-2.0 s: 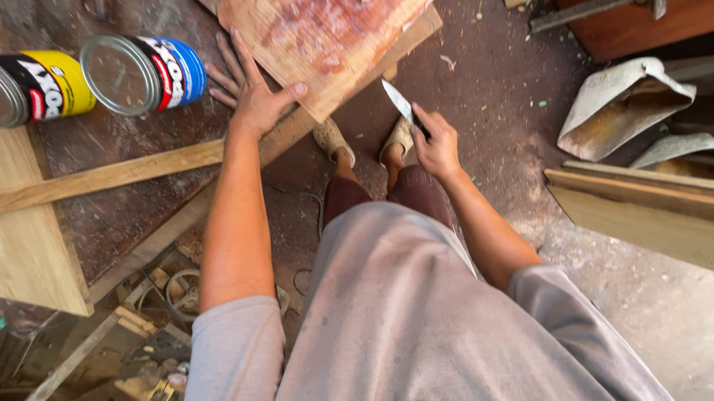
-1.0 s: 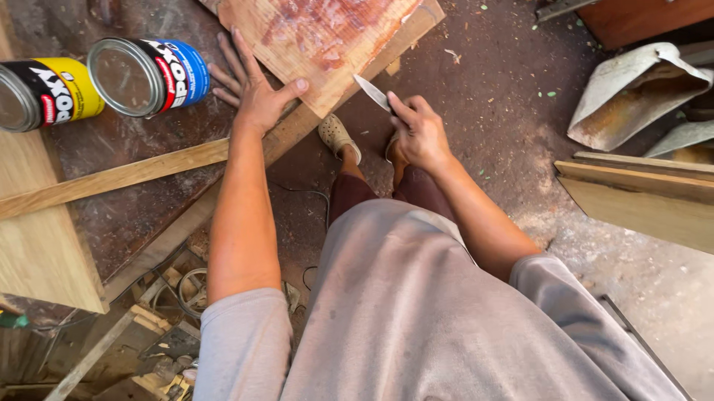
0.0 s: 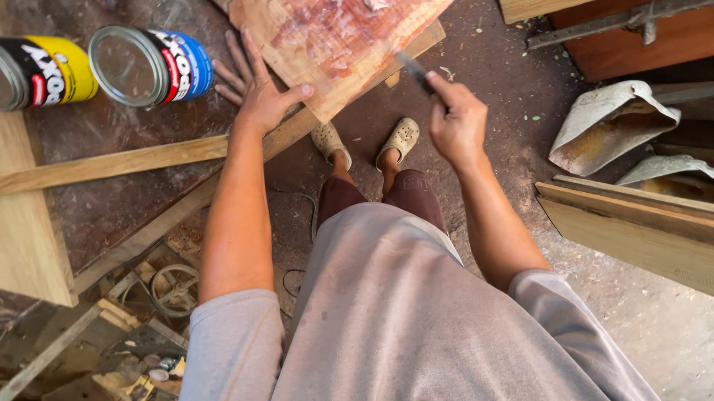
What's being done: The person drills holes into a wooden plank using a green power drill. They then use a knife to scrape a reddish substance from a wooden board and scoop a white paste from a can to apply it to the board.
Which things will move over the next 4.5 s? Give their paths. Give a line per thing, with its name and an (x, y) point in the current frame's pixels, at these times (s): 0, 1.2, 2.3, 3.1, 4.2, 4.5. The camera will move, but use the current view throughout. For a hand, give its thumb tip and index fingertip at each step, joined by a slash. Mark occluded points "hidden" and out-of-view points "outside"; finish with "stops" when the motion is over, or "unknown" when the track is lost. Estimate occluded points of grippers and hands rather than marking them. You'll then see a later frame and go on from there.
knife with dark handle: (415, 70) (419, 72) (424, 72) (427, 57) (434, 3) (421, 11)
left hand: (313, 93)/(241, 29) (318, 84)/(242, 17) (316, 91)/(244, 24) (318, 80)/(246, 12) (316, 84)/(238, 21) (322, 86)/(250, 33)
right hand: (428, 102)/(417, 83) (430, 93)/(428, 81) (432, 104)/(438, 75) (436, 90)/(436, 72) (460, 44)/(447, 17) (452, 56)/(433, 26)

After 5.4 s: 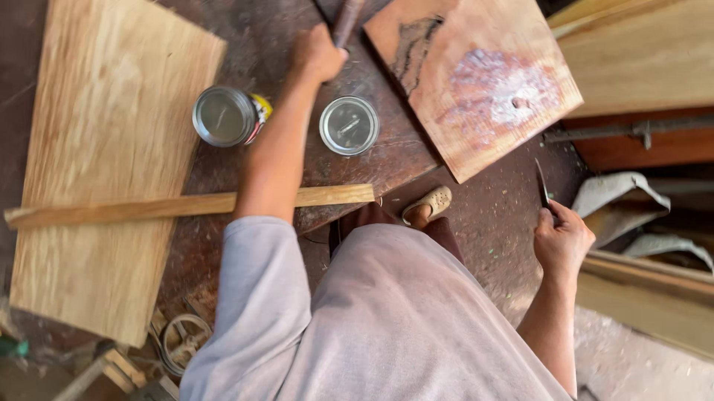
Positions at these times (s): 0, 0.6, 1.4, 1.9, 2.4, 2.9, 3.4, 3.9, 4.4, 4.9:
knife with dark handle: (543, 192) (537, 199) (559, 175) (563, 172) (553, 182) (579, 180) (585, 165) (583, 176) (603, 176) (615, 173)
metal lid with reddish underside: (348, 126) (348, 126) (348, 126) (348, 126) (348, 126) (439, 159) (442, 152) (448, 148) (449, 139) (405, 155)
dark brown wooden mallet: (347, 21) (286, 54) stops
left hand: (341, 49)/(321, 29) (281, 23)/outside (370, 200)/(367, 198) (387, 219)/(393, 216) (436, 184)/(421, 133) (462, 186)/(463, 139) (468, 178)/(476, 132) (476, 168)/(486, 125) (479, 164)/(474, 115) (412, 162)/(403, 138)
right hand: (545, 211)/(550, 201) (541, 217)/(544, 207) (572, 191)/(570, 181) (576, 186)/(575, 177) (563, 200)/(556, 194) (587, 197)/(584, 189) (597, 183)/(593, 170) (589, 195)/(592, 181) (612, 184)/(609, 174) (632, 185)/(630, 173)

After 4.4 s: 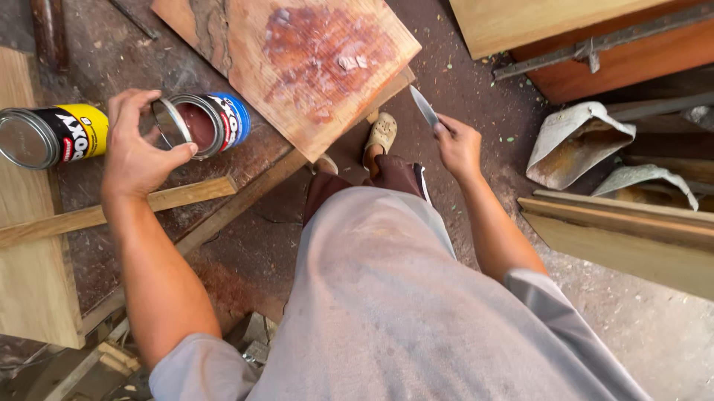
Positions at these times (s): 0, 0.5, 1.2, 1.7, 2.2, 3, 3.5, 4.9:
knife with dark handle: (427, 111) (418, 110) (274, 166) hidden hidden (261, 160) (244, 172) (229, 167)
blue epoxy can: (214, 123) (214, 123) (254, 146) (251, 146) (253, 150) (244, 144) (241, 147) (220, 146)
metal lid with reddish underside: (172, 125) (159, 150) (128, 194) stops
left hand: (191, 151)/(158, 97) (134, 162)/(140, 132) (253, 194)/(189, 156) (261, 202)/(213, 169) (261, 198)/(216, 166) (253, 184)/(185, 158) (245, 187)/(176, 163) (141, 198)/(174, 161)
right hand: (437, 119)/(435, 107) (439, 120)/(434, 106) (303, 168)/(289, 162) (276, 177)/(269, 173) (268, 178)/(267, 170) (275, 172)/(279, 164) (258, 185)/(258, 177) (246, 185)/(242, 164)

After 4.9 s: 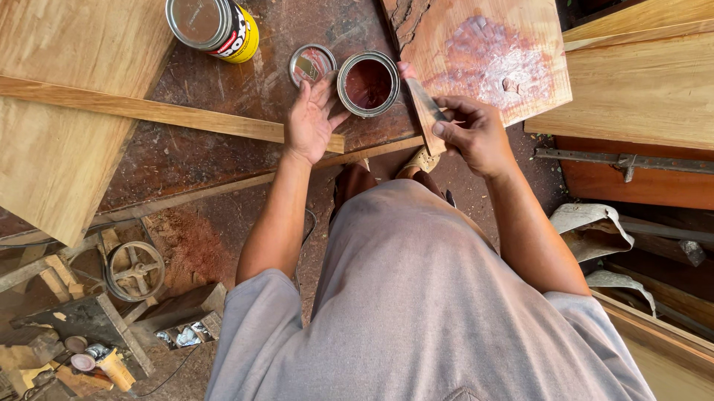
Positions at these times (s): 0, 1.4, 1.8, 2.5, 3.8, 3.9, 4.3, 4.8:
knife with dark handle: (427, 102) (519, 114) (517, 122) (520, 160) (497, 167) (498, 162) (483, 173) (498, 155)
blue epoxy can: (368, 85) (340, 91) (340, 90) (358, 86) stops
metal lid with reddish underside: (312, 66) (312, 66) (312, 66) (307, 77) (375, 81) (379, 81) (401, 76) (399, 75)
left hand: (302, 82)/(333, 71) (347, 119)/(317, 70) (347, 117)/(318, 67) (317, 100)/(308, 51) (360, 119)/(366, 66) (361, 121)/(382, 57) (379, 122)/(404, 53) (381, 116)/(405, 48)
right hand: (436, 126)/(435, 107) (525, 144)/(525, 123) (525, 146)/(517, 124) (520, 188)/(525, 171) (492, 186)/(501, 173) (490, 179)/(504, 165) (479, 189)/(490, 178) (496, 168)/(495, 161)

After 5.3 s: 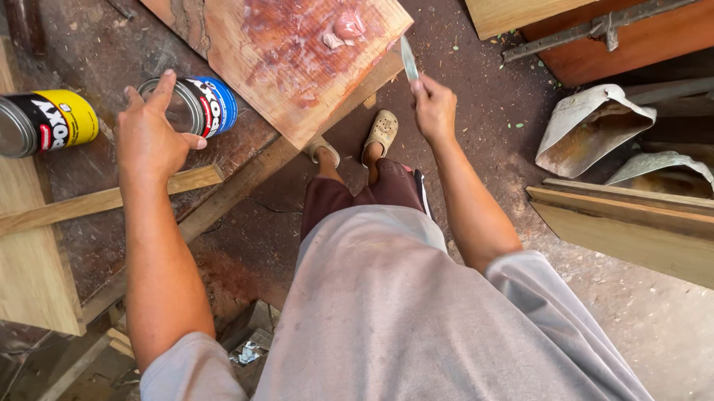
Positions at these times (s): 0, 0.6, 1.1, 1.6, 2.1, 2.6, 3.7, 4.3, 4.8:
knife with dark handle: (411, 63) (384, 96) (388, 95) (397, 102) (406, 81) (381, 39) (393, 157) (375, 162) (381, 133)
metal lid with reddish underside: (172, 109) (166, 106) (169, 109) (175, 111) (176, 116) (171, 122) outside stops
metal lid with whitish underside: (9, 127) (9, 127) (9, 127) (9, 127) (9, 127) (9, 127) (9, 127) (46, 143) (92, 128)
left hand: (205, 144)/(167, 64) (205, 147)/(165, 68) (209, 146)/(166, 70) (208, 149)/(169, 70) (210, 149)/(172, 70) (208, 156)/(166, 78) unknown
right hand: (414, 81)/(413, 71) (401, 120)/(396, 95) (405, 114)/(396, 91) (422, 126)/(408, 108) (430, 104)/(421, 85) (410, 64)/(400, 44) (398, 184)/(404, 169) (379, 185)/(382, 169) (383, 159)/(388, 137)

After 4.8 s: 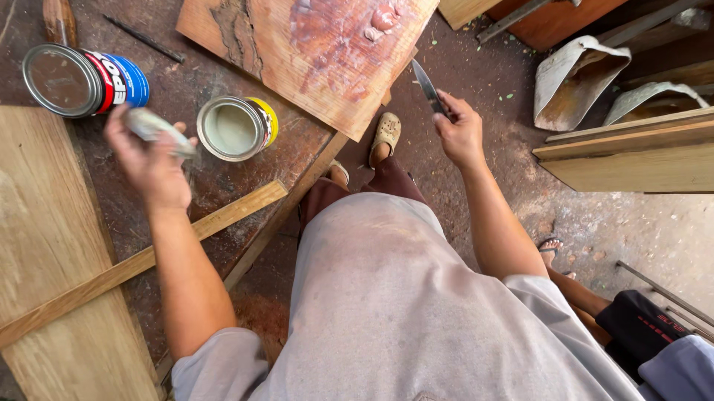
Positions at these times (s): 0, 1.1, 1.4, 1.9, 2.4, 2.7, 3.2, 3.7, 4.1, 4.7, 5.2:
knife with dark handle: (430, 90) (428, 62) (407, 78) (439, 73) (445, 28) (395, 46) hidden hidden hidden (262, 131) (267, 134)
yellow epoxy can: (241, 127) (241, 127) (241, 127) (241, 127) (241, 127) (230, 125) (210, 129) (205, 128) (205, 127) (206, 129) (211, 128)
metal lid with whitish underside: (160, 133) (175, 192) (171, 192) (181, 191) (184, 178) (145, 192) stops
left hand: (173, 139)/(138, 111) (190, 180)/(160, 178) (181, 181)/(156, 180) (143, 195)/(162, 180) (196, 162)/(158, 152) (273, 147)/(207, 109) (282, 152)/(221, 108) (272, 153)/(221, 110) (271, 157)/(217, 112) (271, 154)/(214, 113) (273, 152)/(204, 115)
right hand: (436, 116)/(438, 92) (441, 87)/(440, 64) (432, 98)/(423, 81) (466, 74)/(455, 62) (476, 60)/(457, 41) (425, 63)/(409, 49) (279, 123)/(259, 107) (283, 126)/(270, 116) (278, 136)/(263, 130) (275, 129)/(270, 119) (282, 135)/(282, 126)

